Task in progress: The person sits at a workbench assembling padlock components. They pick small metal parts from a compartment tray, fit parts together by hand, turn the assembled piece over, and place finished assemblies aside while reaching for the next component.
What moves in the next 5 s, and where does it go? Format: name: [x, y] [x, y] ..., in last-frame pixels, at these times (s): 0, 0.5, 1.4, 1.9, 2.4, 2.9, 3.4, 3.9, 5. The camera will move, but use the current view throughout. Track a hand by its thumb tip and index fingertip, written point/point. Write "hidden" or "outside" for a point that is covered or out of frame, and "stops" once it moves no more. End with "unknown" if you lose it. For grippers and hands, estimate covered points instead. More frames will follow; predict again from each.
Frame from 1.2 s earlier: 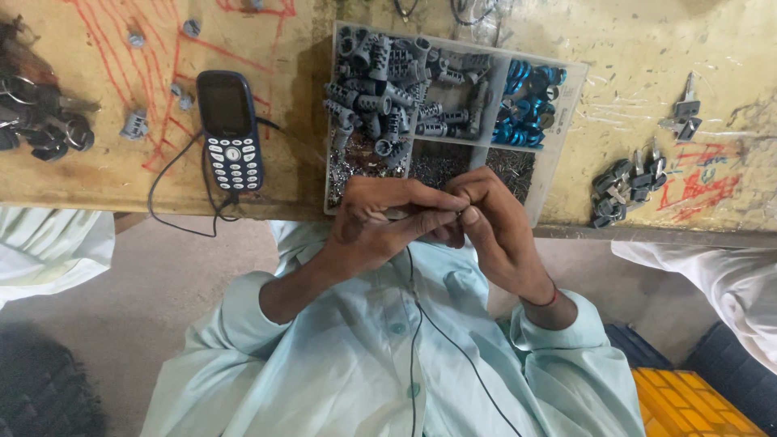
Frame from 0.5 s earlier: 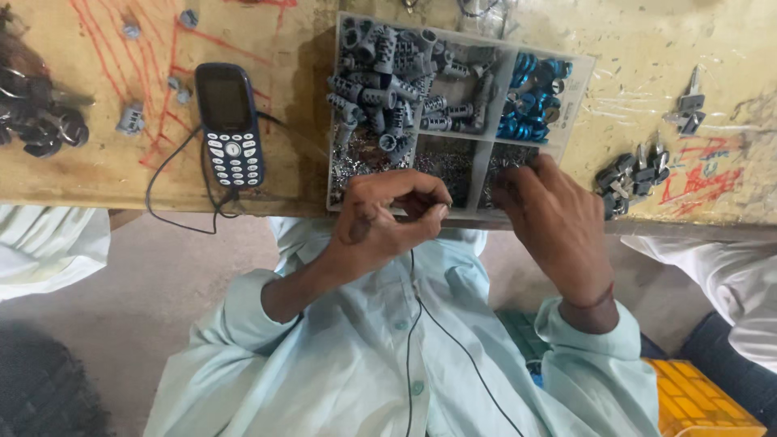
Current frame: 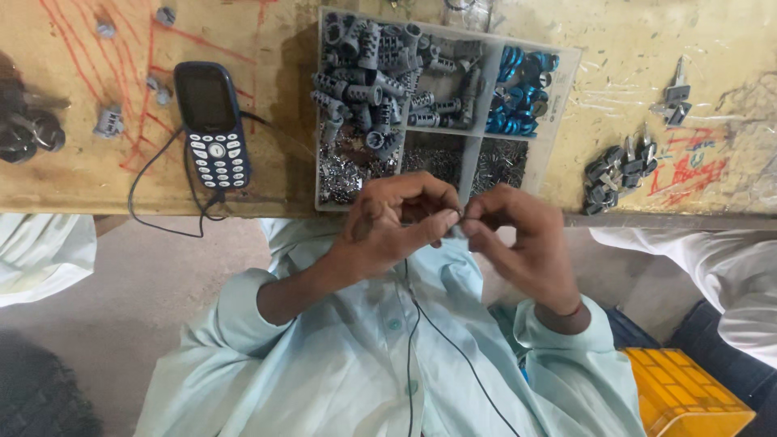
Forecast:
small metal lock part: [459, 218] [459, 227] [449, 229] [445, 239] [461, 242] [542, 262] [414, 221] [407, 228] [397, 233]
left hand: [447, 216]/[451, 210] [446, 229]/[453, 215] [431, 229]/[438, 216] [429, 243]/[434, 234] [448, 245]/[459, 242] [528, 266]/[540, 267] [404, 219]/[411, 215] [393, 230]/[401, 223] [383, 241]/[394, 231]
right hand: [480, 214]/[483, 208] [467, 234]/[473, 228] [459, 231]/[460, 226] [447, 237]/[461, 230] [464, 234]/[486, 222] [587, 233]/[591, 225] [472, 185]/[475, 171] [445, 187]/[450, 168] [427, 179]/[430, 169]

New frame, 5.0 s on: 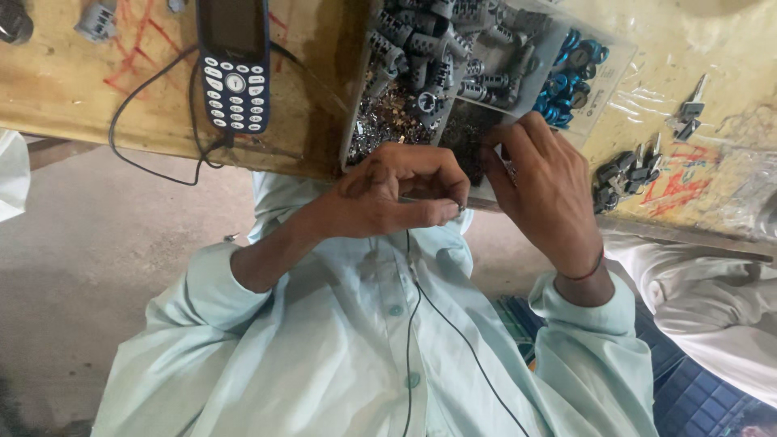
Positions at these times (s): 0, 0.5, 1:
small metal lock part: [461, 208] [469, 194] [474, 192]
left hand: [447, 214]/[456, 205] [463, 198]/[463, 189] [468, 197]/[467, 188]
right hand: [485, 157]/[491, 147] [513, 162]/[520, 156] [488, 150]/[504, 141]

